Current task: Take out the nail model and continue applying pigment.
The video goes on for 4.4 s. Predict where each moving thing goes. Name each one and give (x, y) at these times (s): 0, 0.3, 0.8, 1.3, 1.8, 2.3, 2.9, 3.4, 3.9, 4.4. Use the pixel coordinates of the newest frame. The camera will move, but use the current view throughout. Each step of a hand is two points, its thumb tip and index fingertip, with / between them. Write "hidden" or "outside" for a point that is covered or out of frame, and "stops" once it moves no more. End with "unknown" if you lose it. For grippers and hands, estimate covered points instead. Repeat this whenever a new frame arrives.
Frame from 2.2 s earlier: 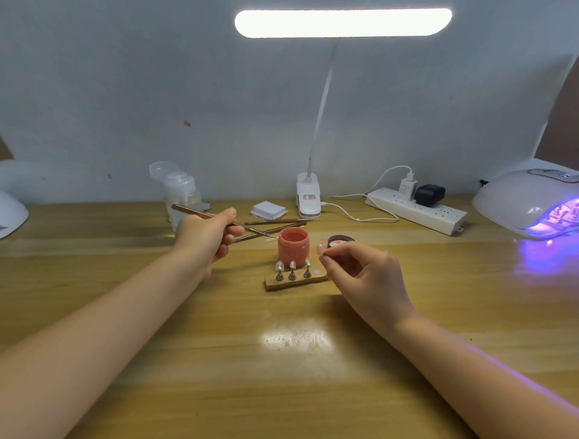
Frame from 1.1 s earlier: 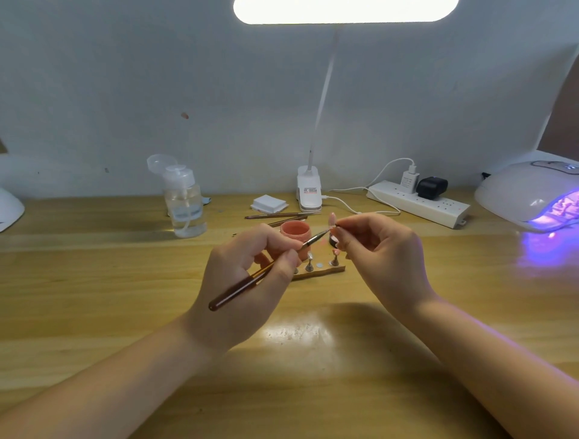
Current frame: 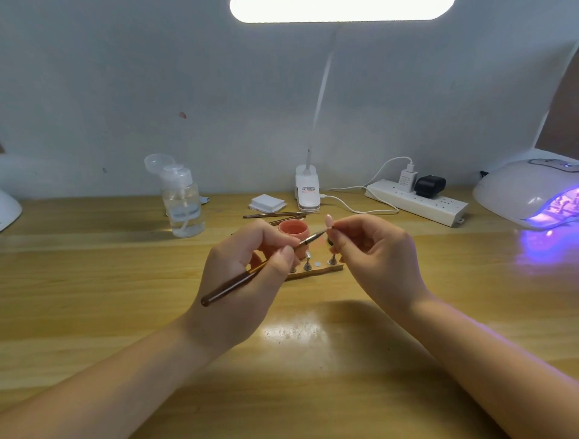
brown nail art brush: (264, 267) (263, 266) (271, 256) (277, 259) (277, 264) (257, 192) (281, 196) (241, 195) (239, 212) (271, 262)
pink nail tip on small metal stand: (329, 224) (329, 225) (328, 225) (330, 223) (328, 225) (327, 242) (325, 243) (325, 243) (332, 227) (328, 221)
left hand: (295, 245)/(303, 245) (294, 246)/(302, 247) (300, 237)/(306, 240) (305, 243)/(313, 241) (302, 253)/(313, 248) (268, 185)/(271, 206) (286, 204)/(286, 214) (250, 192)/(254, 201) (265, 202)/(269, 197) (296, 247)/(304, 233)
right hand: (331, 235)/(328, 227) (331, 235)/(326, 227) (330, 236)/(327, 227) (334, 234)/(330, 225) (332, 236)/(328, 228) (332, 247)/(330, 242) (329, 251)/(327, 244) (329, 250)/(328, 243) (335, 237)/(331, 227) (331, 231)/(329, 222)

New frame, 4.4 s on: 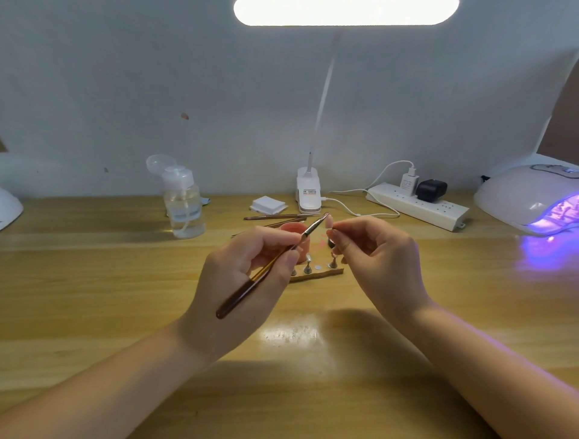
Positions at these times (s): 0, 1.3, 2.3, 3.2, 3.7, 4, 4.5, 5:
brown nail art brush: (271, 266) (274, 270) (265, 276) (269, 264) (268, 263) (265, 257) (269, 267) (275, 271)
left hand: (297, 251)/(305, 237) (299, 252)/(308, 244) (291, 254)/(302, 253) (295, 244)/(307, 241) (298, 243)/(305, 241) (292, 239)/(301, 236) (299, 251)/(305, 248) (307, 255)/(313, 249)

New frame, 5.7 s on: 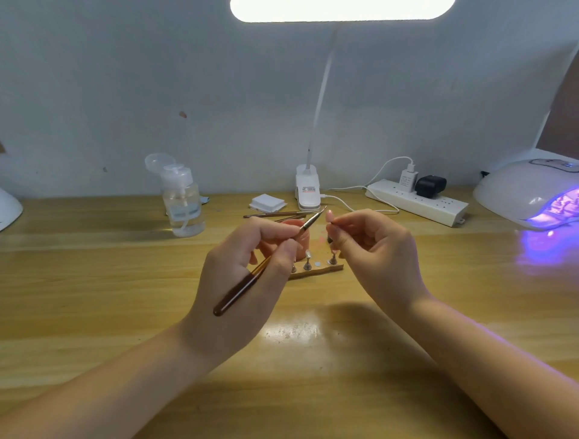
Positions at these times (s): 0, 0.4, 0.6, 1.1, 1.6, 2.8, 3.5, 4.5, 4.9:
brown nail art brush: (270, 261) (264, 261) (264, 269) (264, 254) (259, 261) (268, 185) (259, 182) (275, 272) (280, 281)
pink nail tip on small metal stand: (329, 219) (333, 219) (330, 220) (330, 221) (329, 221) (321, 245) (318, 247) (326, 236) (324, 236)
left hand: (296, 239)/(307, 233) (292, 238)/(301, 236) (299, 245)/(304, 248) (287, 239)/(300, 240) (283, 240)/(297, 243) (280, 190)/(281, 202) (269, 184)/(270, 193) (293, 255)/(306, 239) (299, 263)/(309, 250)
right hand: (330, 230)/(328, 222) (331, 227)/(329, 221) (329, 231)/(326, 223) (327, 232)/(326, 225) (328, 231)/(328, 226) (322, 252)/(322, 251) (321, 252)/(321, 253) (327, 244)/(326, 238) (326, 245)/(325, 239)

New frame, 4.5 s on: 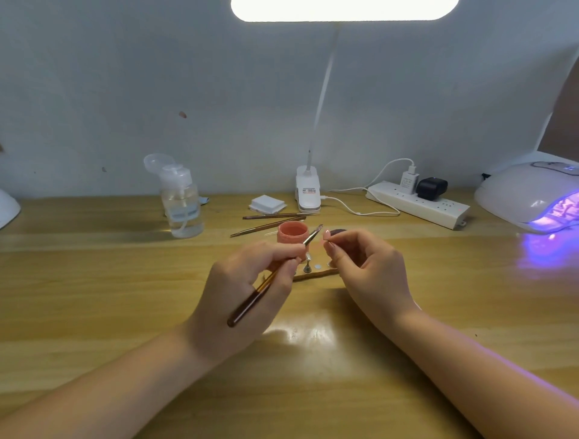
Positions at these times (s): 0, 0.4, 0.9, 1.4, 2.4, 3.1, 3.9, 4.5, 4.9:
brown nail art brush: (275, 275) (280, 284) (276, 276) (279, 278) (268, 285) (274, 289) (270, 283) (267, 286) (267, 275)
left hand: (293, 259)/(306, 241) (300, 266)/(310, 253) (295, 261)/(303, 242) (299, 265)/(306, 246) (286, 263)/(302, 258) (295, 271)/(306, 263) (291, 262)/(306, 256) (292, 263)/(306, 260) (289, 256)/(300, 252)

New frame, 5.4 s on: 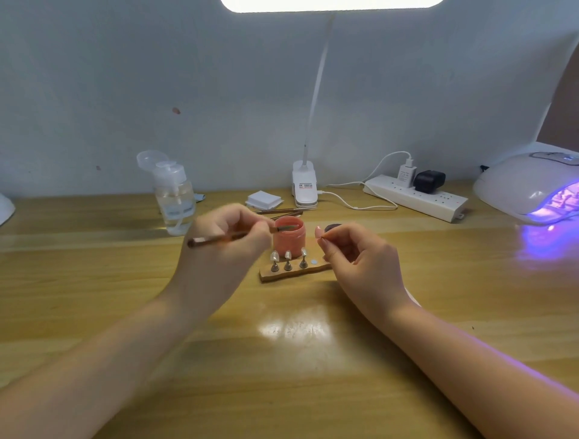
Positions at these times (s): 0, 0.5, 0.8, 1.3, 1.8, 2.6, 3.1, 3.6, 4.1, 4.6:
brown nail art brush: (242, 234) (276, 180) (279, 189) (226, 192) (255, 255) (264, 265) (262, 265) (258, 274) (244, 275) (237, 262)
pink nail tip on small metal stand: (319, 234) (316, 236) (316, 237) (316, 236) (316, 236) (316, 235) (317, 235) (319, 235) (322, 235) (313, 255)
left hand: (264, 226)/(274, 233) (282, 189)/(275, 195) (287, 200)/(278, 208) (239, 190)/(241, 198) (279, 241)/(288, 235) (288, 248)/(299, 241) (287, 247)/(293, 241) (287, 252)/(293, 253) (269, 254)/(280, 253) (253, 245)/(264, 242)
right hand: (321, 242)/(321, 238) (318, 243)/(320, 243) (318, 243)/(319, 242) (318, 244)/(318, 241) (319, 243)/(318, 239) (318, 243)/(318, 239) (319, 243)/(319, 238) (320, 244)/(318, 239) (321, 243)/(323, 237) (312, 252)/(313, 258)

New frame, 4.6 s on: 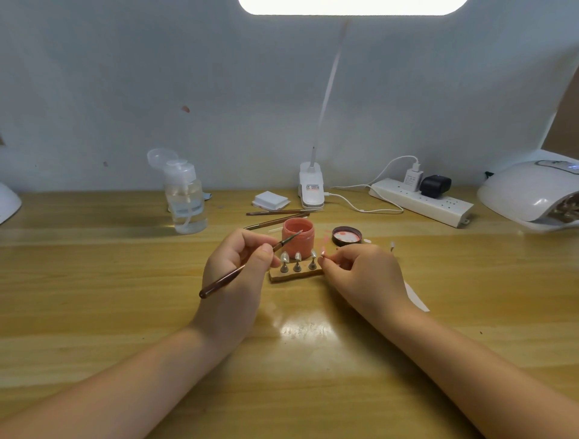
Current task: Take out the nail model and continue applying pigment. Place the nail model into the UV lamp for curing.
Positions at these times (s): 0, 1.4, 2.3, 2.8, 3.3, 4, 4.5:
brown nail art brush: (252, 262) (463, 237) (464, 237) (464, 239) (463, 240) (465, 242) (460, 239)
wooden holder with nail models: hidden outside (574, 210) outside outside hidden hidden
wooden holder with nail models: hidden hidden hidden (578, 206) (578, 206) (578, 208) outside
left hand: (268, 247)/(278, 243) (476, 230)/(489, 231) (473, 224)/(489, 230) (473, 226)/(488, 232) (473, 225)/(487, 234) (475, 228)/(493, 233) (472, 225)/(485, 234)
right hand: (322, 254)/(322, 260) (578, 241)/(574, 253) (553, 221)/(566, 236) outside (578, 240)/(567, 236) (563, 217)/(571, 224) outside

